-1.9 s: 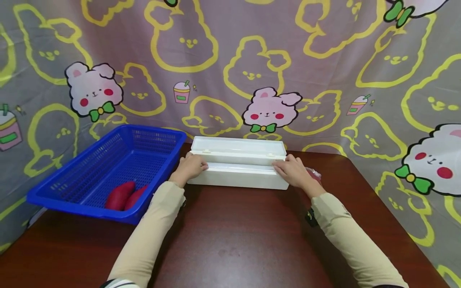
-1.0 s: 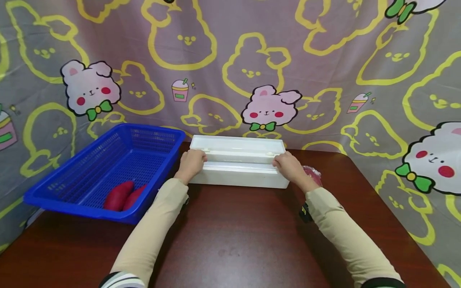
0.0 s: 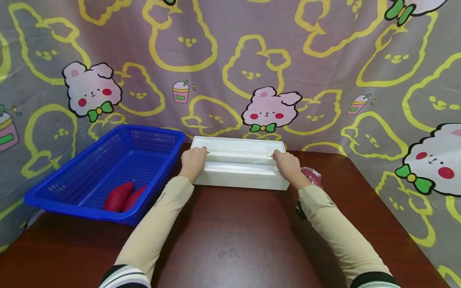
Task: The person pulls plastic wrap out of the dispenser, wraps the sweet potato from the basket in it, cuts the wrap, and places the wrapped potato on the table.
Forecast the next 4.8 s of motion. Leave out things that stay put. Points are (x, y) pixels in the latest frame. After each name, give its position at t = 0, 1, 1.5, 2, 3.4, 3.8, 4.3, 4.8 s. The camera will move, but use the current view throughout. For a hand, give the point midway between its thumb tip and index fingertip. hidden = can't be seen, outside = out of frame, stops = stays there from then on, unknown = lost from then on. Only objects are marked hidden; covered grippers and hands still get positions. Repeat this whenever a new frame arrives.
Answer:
clear plastic wrap sheet: (240, 161) (240, 161) (239, 159) (239, 158) (240, 152) stops
left hand: (205, 154) (206, 153) (205, 149) (204, 145) (203, 133) (203, 132) (202, 128) (202, 126)
right hand: (274, 158) (273, 158) (273, 156) (274, 153) (278, 142) (280, 140) (280, 137) (280, 135)

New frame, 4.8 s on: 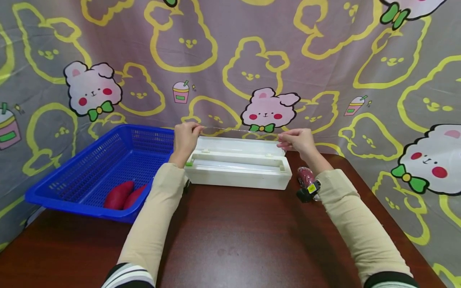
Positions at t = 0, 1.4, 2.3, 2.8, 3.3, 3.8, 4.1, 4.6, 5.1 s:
clear plastic wrap sheet: (240, 149) (240, 144) (240, 142) (240, 141) (240, 139) stops
left hand: (202, 126) (202, 117) (202, 113) (202, 111) (202, 109) (201, 107) (201, 106) stops
right hand: (279, 135) (281, 127) (283, 123) (283, 121) (285, 118) (284, 116) (284, 114) (285, 113) (285, 111)

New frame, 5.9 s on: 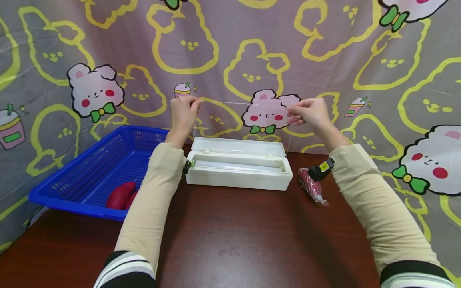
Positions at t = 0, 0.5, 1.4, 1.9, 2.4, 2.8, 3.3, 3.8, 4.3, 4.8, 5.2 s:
clear plastic wrap sheet: (241, 134) (241, 133) (241, 131) (241, 135) (242, 145) (242, 161) (242, 174) (243, 194) (241, 211) stops
left hand: (201, 99) (201, 96) (200, 93) (200, 101) (200, 122) (193, 143) (193, 166) (195, 199) (195, 226) (196, 234) (198, 239)
right hand: (287, 108) (289, 105) (290, 100) (292, 106) (298, 125) (300, 151) (304, 185) (299, 203) (287, 222) (281, 229) (279, 231)

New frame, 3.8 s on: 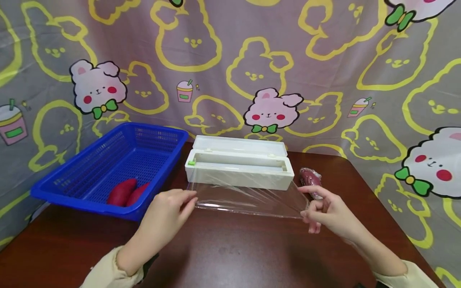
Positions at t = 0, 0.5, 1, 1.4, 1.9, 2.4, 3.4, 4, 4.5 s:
clear plastic wrap sheet: (245, 194) (242, 210) (240, 211) stops
left hand: (196, 197) (196, 224) (196, 232) (198, 238) (199, 240) (200, 226) (168, 150) (163, 134) (157, 139)
right hand: (301, 203) (288, 222) (282, 229) (280, 231) stops

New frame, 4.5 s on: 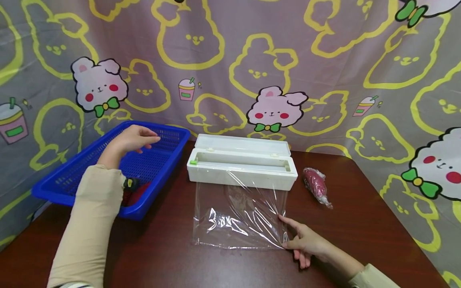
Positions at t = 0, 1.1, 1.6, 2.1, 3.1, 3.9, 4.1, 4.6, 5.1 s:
red sweet potato: (124, 191) (124, 191) (124, 191) (125, 191) (127, 183) (130, 166) (131, 162) (158, 158) (191, 164)
left hand: (158, 138) (128, 172) unknown

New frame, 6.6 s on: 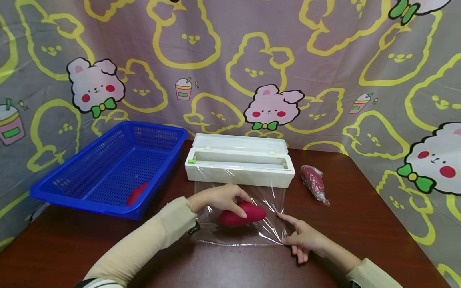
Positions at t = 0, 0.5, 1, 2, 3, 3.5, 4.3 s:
clear plastic wrap sheet: (251, 197) (251, 201) (250, 202) (241, 203) (242, 196) (242, 192) (241, 187)
red sweet potato: (243, 214) (241, 224) (240, 221) (242, 219) (243, 210) (243, 206) (243, 197)
left hand: (248, 211) (250, 220) (244, 211) (196, 240) (197, 217) (201, 198) (208, 188)
right hand: (279, 228) (279, 228) (278, 228) (283, 233) (286, 220) (284, 207) (278, 204)

